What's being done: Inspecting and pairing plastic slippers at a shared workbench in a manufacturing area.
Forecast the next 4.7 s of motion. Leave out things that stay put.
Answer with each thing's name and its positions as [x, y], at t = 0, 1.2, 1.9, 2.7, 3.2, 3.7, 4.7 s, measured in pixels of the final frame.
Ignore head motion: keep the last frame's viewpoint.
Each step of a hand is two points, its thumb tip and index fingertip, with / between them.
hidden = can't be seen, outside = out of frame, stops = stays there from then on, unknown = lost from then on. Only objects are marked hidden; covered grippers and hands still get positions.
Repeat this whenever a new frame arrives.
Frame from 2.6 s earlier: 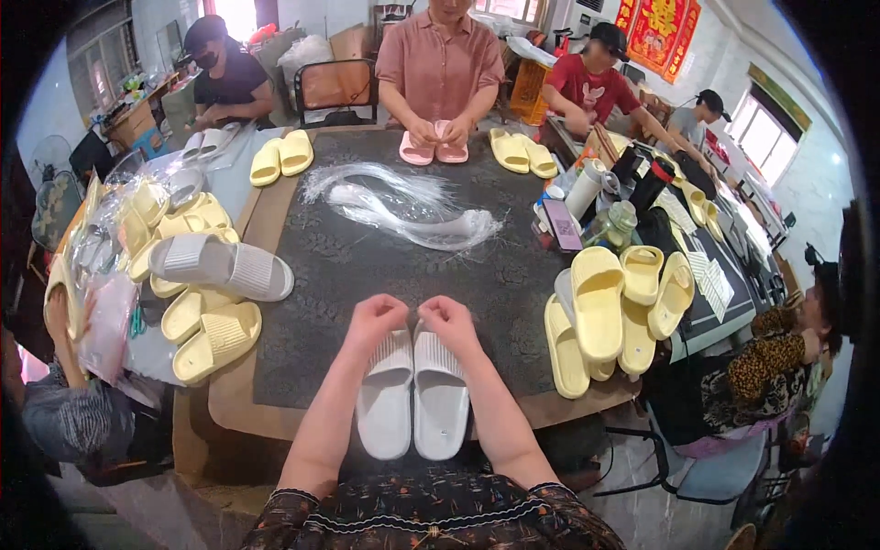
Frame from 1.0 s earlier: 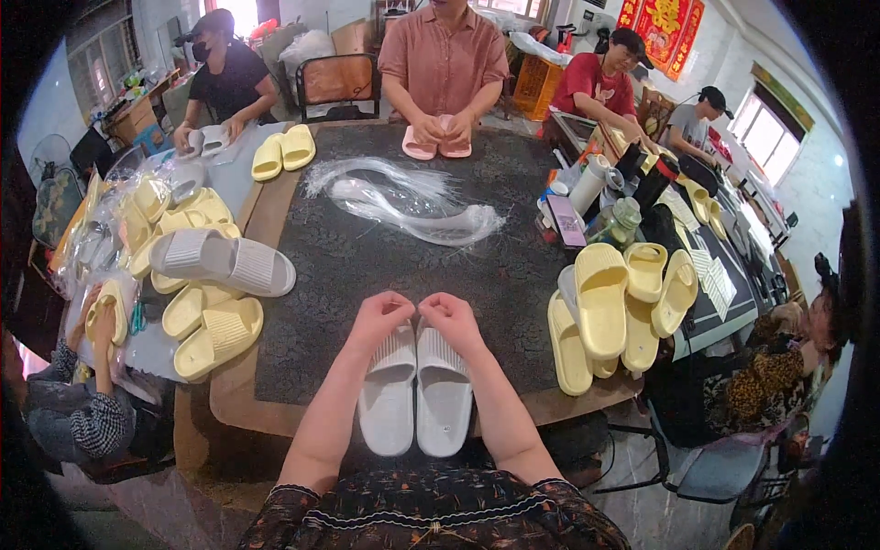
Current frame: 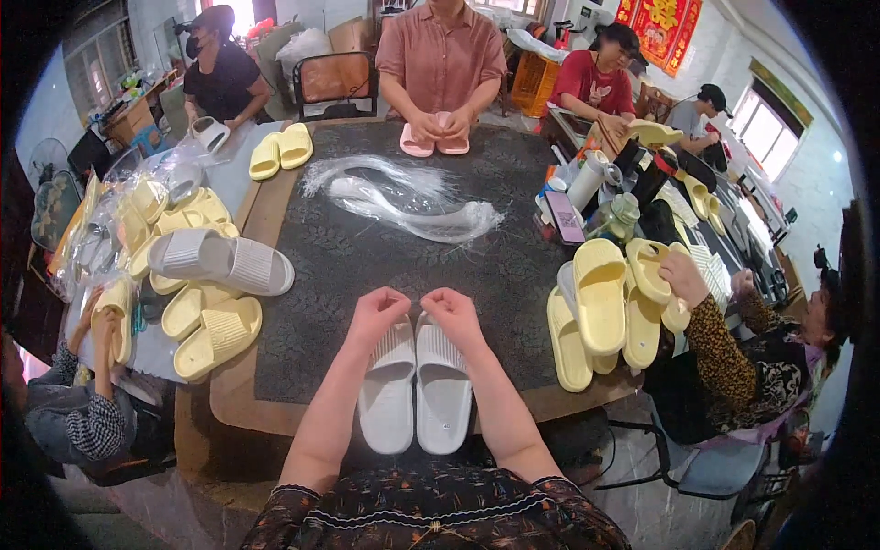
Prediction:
gray ribbed slipper: [388, 388] [388, 388] [388, 388] [383, 375] [480, 325] [488, 328] [488, 328]
gray ribbed slipper: [443, 388] [443, 388] [443, 388] [442, 366] [532, 324] [542, 328] [542, 328]
gray ribbed slipper: [198, 256] [198, 256] [198, 256] [205, 266] [394, 328] [419, 351] [490, 350]
gray ribbed slipper: [252, 267] [252, 267] [252, 267] [267, 271] [356, 389] [358, 400] [353, 420]
left hand: [407, 304]/[405, 302] [402, 301]/[402, 302] [405, 294]/[406, 294] [268, 257]/[244, 251] [353, 351]/[349, 347] [383, 395]/[348, 361] [325, 403]/[326, 376]
right hand: [424, 303]/[425, 303] [420, 306]/[421, 306] [437, 289]/[441, 286] [403, 368]/[423, 371] [503, 312]/[517, 315] [442, 355]/[469, 314] [508, 360]/[535, 303]

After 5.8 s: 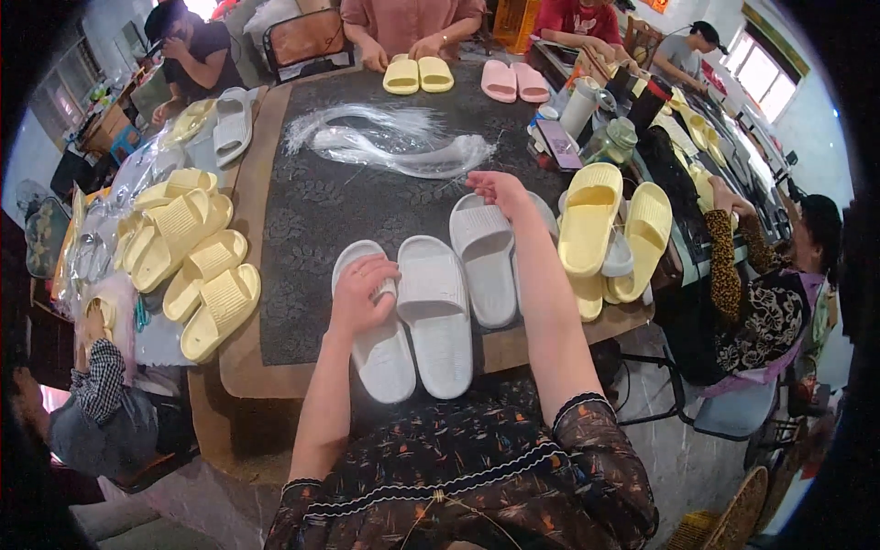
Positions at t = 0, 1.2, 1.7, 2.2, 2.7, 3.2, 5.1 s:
wrapped bundle of clear plastic ties: [401, 154] [409, 178] [381, 171] [362, 169] [387, 171] stops
thin clear plastic tie: hidden [510, 224] [577, 264] [672, 305] [459, 297] [402, 298] [357, 310]
left hand: [384, 295]/[393, 276] [415, 223]/[424, 195] [389, 185]/[388, 180] [373, 185]/[366, 183] [450, 313]/[457, 248] [313, 280]/[339, 281] [334, 262]/[333, 261]
right hand: [480, 175]/[470, 178] [546, 242]/[527, 228] [600, 263]/[584, 254] [658, 304]/[634, 295] [493, 296]/[471, 298] [509, 314]/[492, 312] [374, 331]/[380, 343]

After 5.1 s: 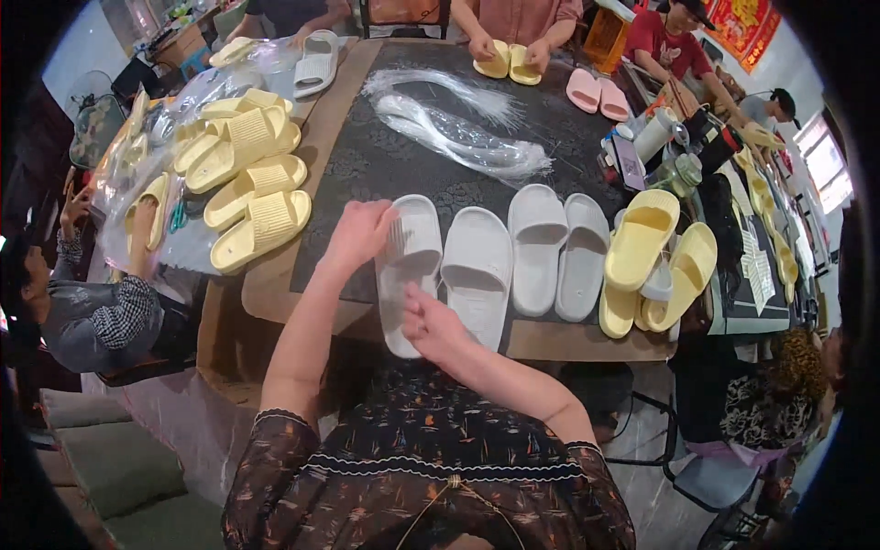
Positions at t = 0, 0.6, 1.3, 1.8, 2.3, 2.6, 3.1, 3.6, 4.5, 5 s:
thin clear plastic tie: [400, 261] [403, 245] [406, 248] [403, 250] [405, 253] [404, 252] [401, 253] [405, 252] [406, 236] [416, 240]
left hand: [391, 210]/[389, 210] [416, 210]/[391, 210] [432, 223]/[426, 226] [441, 221]/[425, 222] [433, 219]/[426, 225] [434, 217]/[425, 225] [430, 220]/[426, 220] [428, 211]/[421, 205] [415, 189]/[418, 185] [409, 190]/[415, 182]
right hand: [411, 287]/[413, 299] [402, 255]/[402, 261] [403, 254]/[406, 254] [399, 251]/[402, 257] [403, 255]/[407, 258] [401, 254]/[405, 255] [401, 258]/[406, 257] [402, 254]/[406, 256] [403, 255]/[404, 258] [435, 286]/[429, 291]

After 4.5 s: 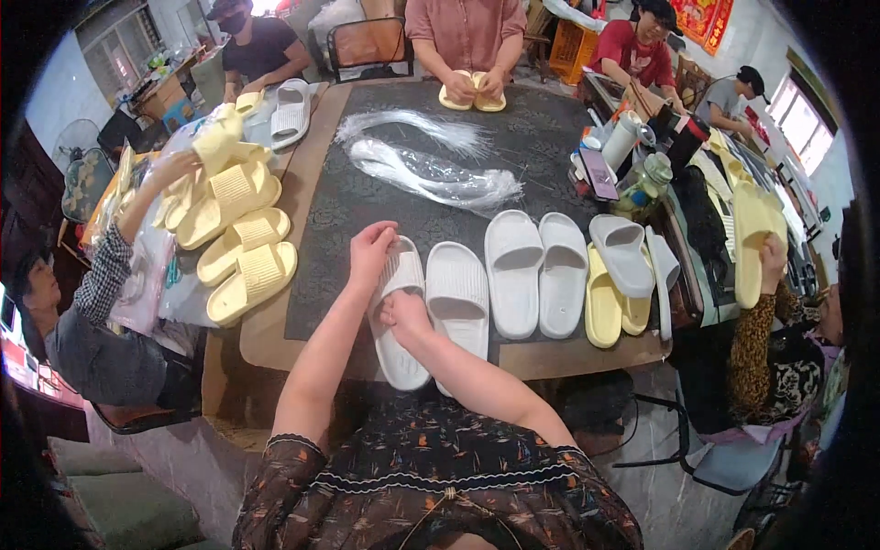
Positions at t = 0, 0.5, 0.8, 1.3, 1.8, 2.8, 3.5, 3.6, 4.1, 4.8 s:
gray ribbed slipper: [458, 308] [458, 308] [458, 308] [463, 324] [460, 334] stops
thin clear plastic tie: [389, 275] [398, 279] [438, 294] [450, 305] [447, 318] [438, 251] [430, 238] [430, 240] [433, 241] [444, 241]
left hand: [392, 229]/[395, 225] [386, 230]/[392, 222] [420, 233]/[430, 233] [467, 269]/[458, 268] [466, 280]/[460, 279] [429, 227]/[433, 235] [408, 221]/[415, 217] [411, 228]/[415, 223] [430, 227]/[433, 209] [440, 236]/[441, 239]
right hand: [389, 293]/[389, 296] [420, 320]/[415, 326] [458, 332]/[450, 328] [450, 303]/[454, 300] [448, 315]/[449, 309] [458, 304]/[458, 284] [443, 235]/[432, 230] [443, 240]/[433, 232] [432, 244]/[430, 236] [442, 241]/[440, 241]

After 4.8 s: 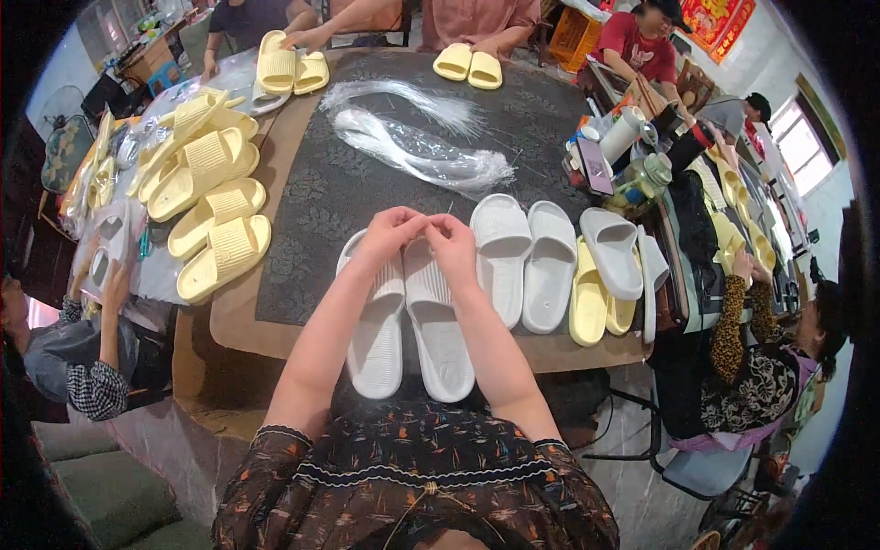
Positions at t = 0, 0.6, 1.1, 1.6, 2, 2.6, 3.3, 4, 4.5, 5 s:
gray ribbed slipper: [439, 323] [439, 323] [439, 323] [439, 323] [439, 323] [439, 323] [439, 323] [439, 323] [441, 307] [441, 305]
thin clear plastic tie: [426, 224] [423, 218] [416, 221] [414, 221] [419, 220] [418, 225] [421, 221] [414, 218] [407, 215] hidden
left hand: [423, 219]/[424, 222] [411, 216]/[414, 220] [409, 214]/[411, 212] [407, 212]/[410, 212] [409, 217]/[413, 217] [410, 222]/[406, 228] [417, 222]/[416, 228] [403, 204]/[403, 212] [394, 200]/[390, 211] [235, 251]/[222, 223]
right hand: [424, 224]/[422, 224] [431, 220]/[428, 220] [423, 229]/[422, 234] [421, 228]/[422, 234] [427, 223]/[426, 228] [423, 227]/[423, 230] [424, 227]/[424, 230] [432, 224]/[437, 220] [389, 323]/[420, 318] [403, 303]/[419, 308]

